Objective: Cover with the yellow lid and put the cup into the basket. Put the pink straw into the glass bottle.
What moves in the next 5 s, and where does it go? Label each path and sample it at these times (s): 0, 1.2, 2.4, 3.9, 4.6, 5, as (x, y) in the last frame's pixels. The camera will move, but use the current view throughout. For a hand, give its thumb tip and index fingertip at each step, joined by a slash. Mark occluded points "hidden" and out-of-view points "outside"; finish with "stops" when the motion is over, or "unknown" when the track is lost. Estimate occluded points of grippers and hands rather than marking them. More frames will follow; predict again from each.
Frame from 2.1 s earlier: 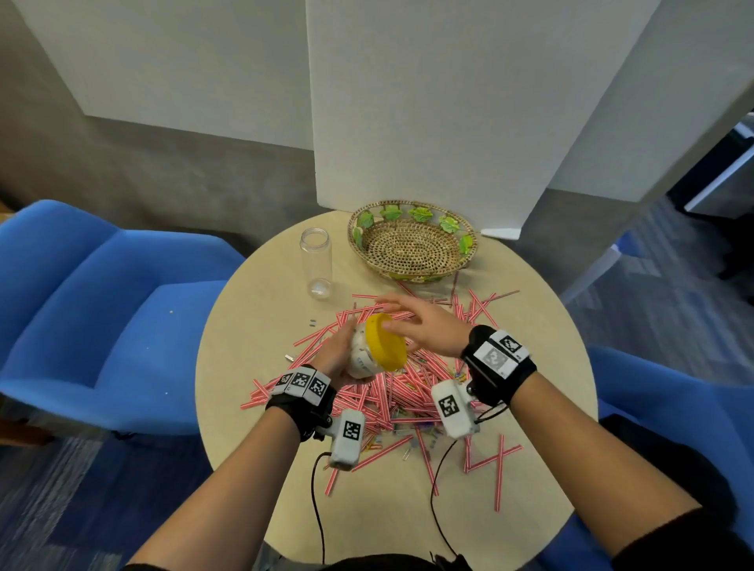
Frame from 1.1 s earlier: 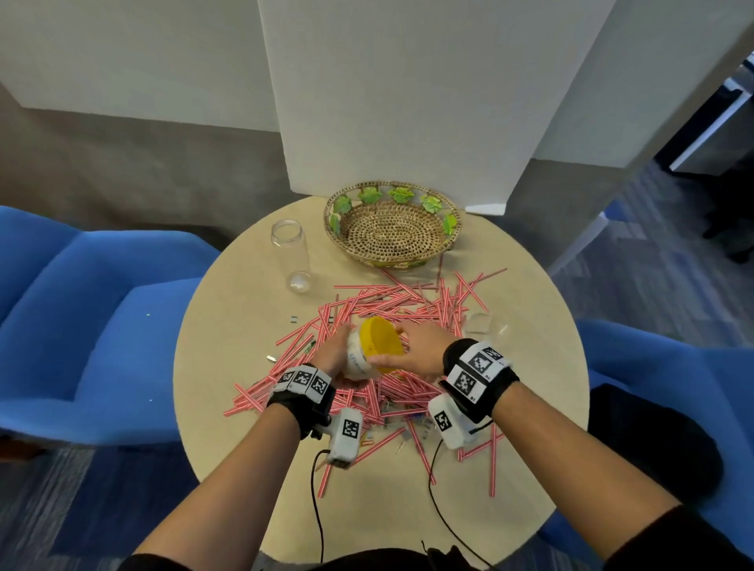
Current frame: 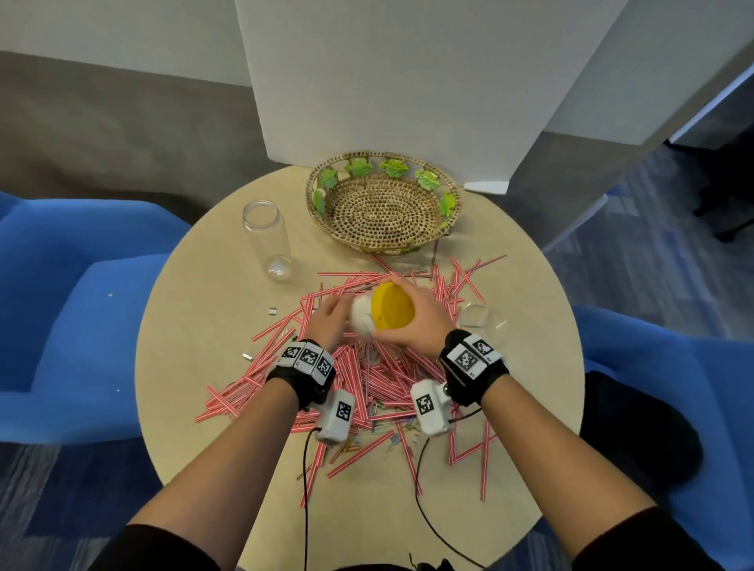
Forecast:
yellow lid: (392, 306) (399, 216) stops
small cup with white contents: (364, 314) (392, 231) stops
clear glass bottle: (269, 239) (269, 239) (269, 239) (291, 312) (240, 340) (262, 347)
left hand: (351, 298)/(359, 299) (344, 336)/(325, 305) (292, 292)/(269, 281) (308, 354)/(281, 320) (259, 385)/(234, 349) (274, 400)/(256, 361)
right hand: (369, 335)/(385, 282) (390, 237)/(402, 196) (446, 334)/(480, 299) (344, 282)/(334, 286) (329, 394)/(348, 350) (325, 384)/(353, 333)

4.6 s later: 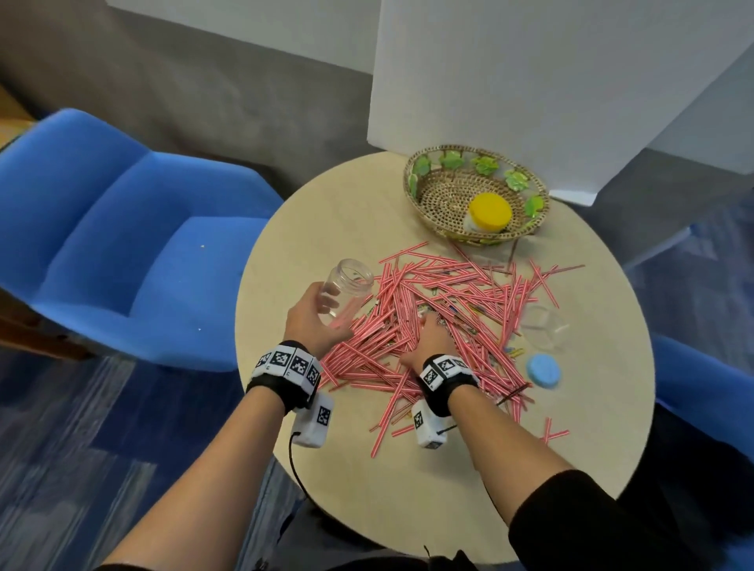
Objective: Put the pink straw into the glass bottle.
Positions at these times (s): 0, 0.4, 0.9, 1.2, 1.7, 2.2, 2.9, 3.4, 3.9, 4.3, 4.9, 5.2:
clear glass bottle: (343, 290) (359, 300) (369, 305) (395, 306) (424, 327) (432, 301) (380, 282) (327, 292) (340, 298) (346, 304) (345, 294) (402, 321)
bunch of pink straws: (411, 318) (409, 321) (436, 317) (464, 304) (555, 249) (468, 280) (379, 292) (325, 305) (335, 310) (342, 316) (341, 306) (392, 331)
bunch of pink straws: hidden hidden hidden hidden hidden hidden hidden (375, 377) (371, 370) (369, 372) (421, 319) (522, 243)
left hand: (354, 332)/(338, 297) (363, 349)/(351, 312) (371, 348)/(361, 312) (392, 350)/(382, 312) (407, 366)/(413, 329) (447, 340)/(430, 295) (395, 315)/(372, 285) (346, 322)/(322, 292) (354, 329)/(332, 298) (360, 340)/(339, 306) (361, 330)/(339, 297) (406, 359)/(393, 318)
right hand: (403, 359)/(424, 323) (400, 349)/(431, 309) (434, 330)/(442, 318) (456, 323)/(451, 313) (548, 224)/(543, 268) (476, 243)/(462, 272) (453, 335)/(430, 304) (382, 396)/(393, 348) (396, 384)/(384, 358) (385, 372)/(379, 364) (418, 302)/(410, 326) (515, 215)/(510, 253)

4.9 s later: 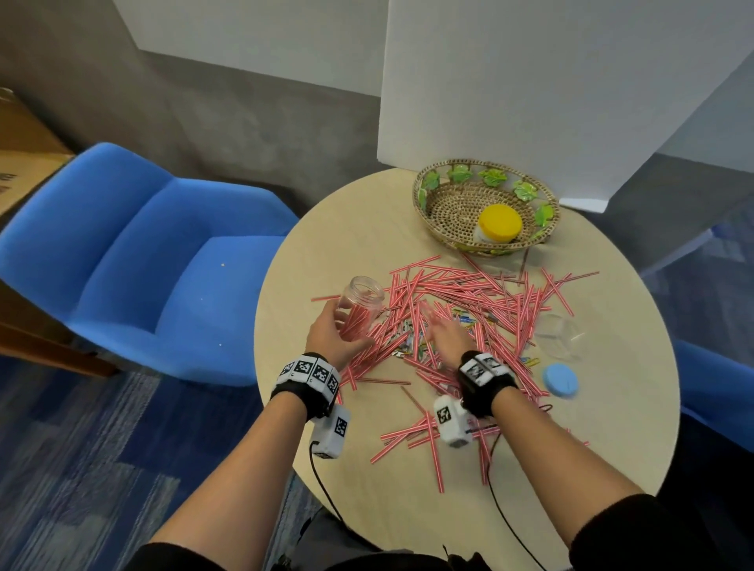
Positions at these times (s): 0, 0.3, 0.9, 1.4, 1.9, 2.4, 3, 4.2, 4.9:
clear glass bottle: (358, 307) (414, 332) (454, 320) (439, 320) (431, 319) (434, 323) (439, 324) (456, 321) (451, 317)
bunch of pink straws: (355, 319) (405, 342) hidden hidden hidden hidden hidden hidden hidden
bunch of pink straws: (434, 330) (527, 253) (462, 322) (434, 329) hidden hidden hidden hidden hidden
bunch of pink straws: hidden hidden hidden (481, 367) (468, 358) (467, 354) (518, 303) (528, 277) (506, 290)
left hand: (374, 341)/(352, 310) (419, 369)/(405, 329) (463, 359)/(449, 316) (448, 357)/(429, 318) (443, 352)/(422, 315) (440, 357)/(419, 318) (448, 361)/(428, 322) (465, 359)/(451, 319) (461, 356)/(446, 313)
right hand: (430, 313)/(423, 337) (520, 226)/(516, 263) (493, 278)/(483, 296) (478, 384)/(516, 347) (470, 381)/(491, 365) (473, 365)/(477, 356) (509, 305)/(490, 323) (528, 253)/(511, 287) (502, 273)/(501, 278)

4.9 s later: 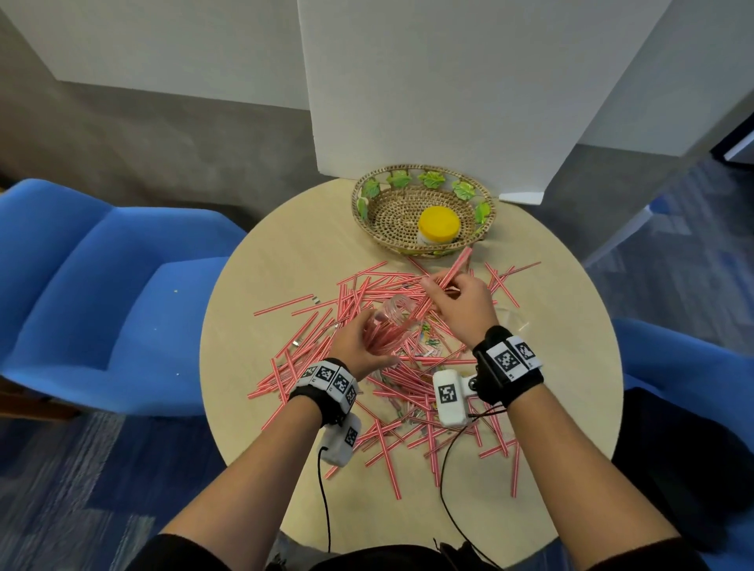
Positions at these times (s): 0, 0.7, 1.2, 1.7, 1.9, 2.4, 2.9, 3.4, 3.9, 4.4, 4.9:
clear glass bottle: (389, 325) (346, 318) (230, 308) (252, 313) (261, 313) (261, 283) (370, 325) (369, 335) (375, 345) (385, 330) (371, 326)
bunch of pink straws: (431, 294) (346, 320) hidden hidden hidden hidden hidden hidden hidden hidden hidden
bunch of pink straws: hidden hidden (298, 364) (311, 374) (310, 375) (382, 294) (454, 255) (455, 284) (467, 268) (404, 312) (366, 332)
left hand: (401, 362)/(384, 321) (362, 353)/(343, 318) (253, 334)/(225, 311) (272, 339)/(247, 316) (278, 341)/(254, 315) (288, 310)/(259, 288) (378, 361)/(366, 322) (377, 376)/(363, 339) (380, 385)/(367, 345) (400, 368)/(382, 329) (381, 361)/(367, 320)
right hand: (426, 278)/(427, 282) (386, 301)/(379, 295) (326, 389)/(293, 326) (329, 356)/(323, 346) (324, 350)/(325, 351) (385, 302)/(367, 292) (422, 271)/(409, 273) (429, 282)/(416, 290) (454, 257)/(451, 295) (404, 279)/(405, 303) (393, 302)/(388, 296)

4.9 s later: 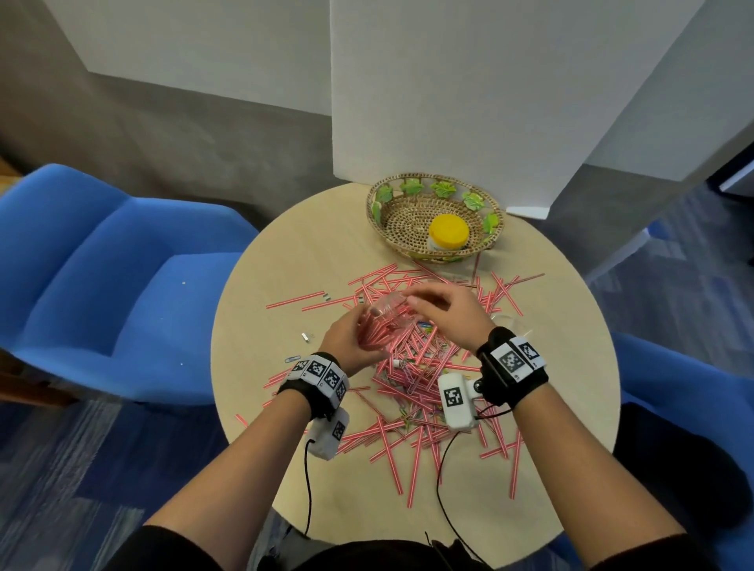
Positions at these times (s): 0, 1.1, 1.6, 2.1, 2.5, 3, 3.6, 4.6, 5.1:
clear glass bottle: (383, 321) (250, 331) (253, 337) (324, 331) (410, 339) (414, 335) (374, 320) (227, 345) (298, 331)
bunch of pink straws: (283, 377) (286, 402) (296, 385) (418, 286) (475, 279) (482, 291) (401, 319) (209, 355) hidden
bunch of pink straws: hidden hidden hidden hidden hidden hidden (387, 437) (376, 441) (370, 443)
left hand: (391, 356)/(379, 316) (270, 359)/(243, 331) (271, 366)/(245, 336) (338, 363)/(318, 328) (421, 371)/(406, 330) (432, 367)/(418, 324) (382, 352)/(370, 310) (247, 372)/(219, 346) (314, 361)/(291, 329)
right hand: (409, 298)/(403, 292) (321, 399)/(313, 392) (314, 382)/(318, 379) (437, 253)/(437, 279) (461, 249)/(455, 289) (452, 257)/(437, 295) (396, 309)/(401, 301) (287, 440)/(285, 440) (378, 431)/(377, 412)

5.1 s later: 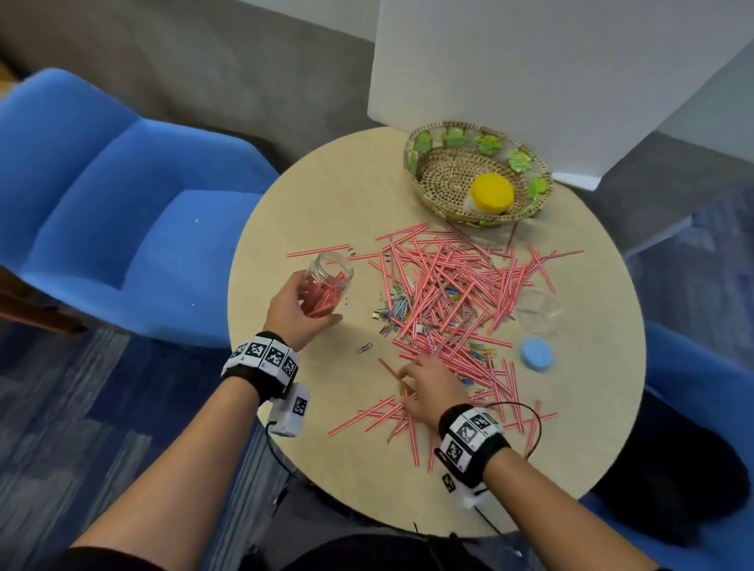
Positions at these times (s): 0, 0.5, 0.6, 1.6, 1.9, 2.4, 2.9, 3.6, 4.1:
clear glass bottle: (325, 285) (343, 306) (340, 305) (335, 302) (362, 297) (461, 335) (451, 321) (411, 310) (327, 298)
bunch of pink straws: (395, 409) (387, 390) (391, 387) (389, 346) (470, 299) (563, 298) (516, 323) (439, 312) (325, 310)
left hand: (340, 319)/(317, 282) (358, 341)/(334, 301) (355, 340)/(331, 301) (348, 339)/(324, 300) (374, 332)/(353, 292) (472, 380)/(458, 331) (459, 363)/(449, 316) (416, 346)/(406, 300) (342, 331)/(319, 291)
right hand: (400, 395)/(399, 376) (378, 413)/(401, 385) (392, 408)/(403, 381) (399, 352)/(389, 338) (461, 313)/(457, 301) (538, 265)/(545, 313) (518, 266)/(502, 305) (442, 289)/(440, 287) (373, 374)/(345, 346)

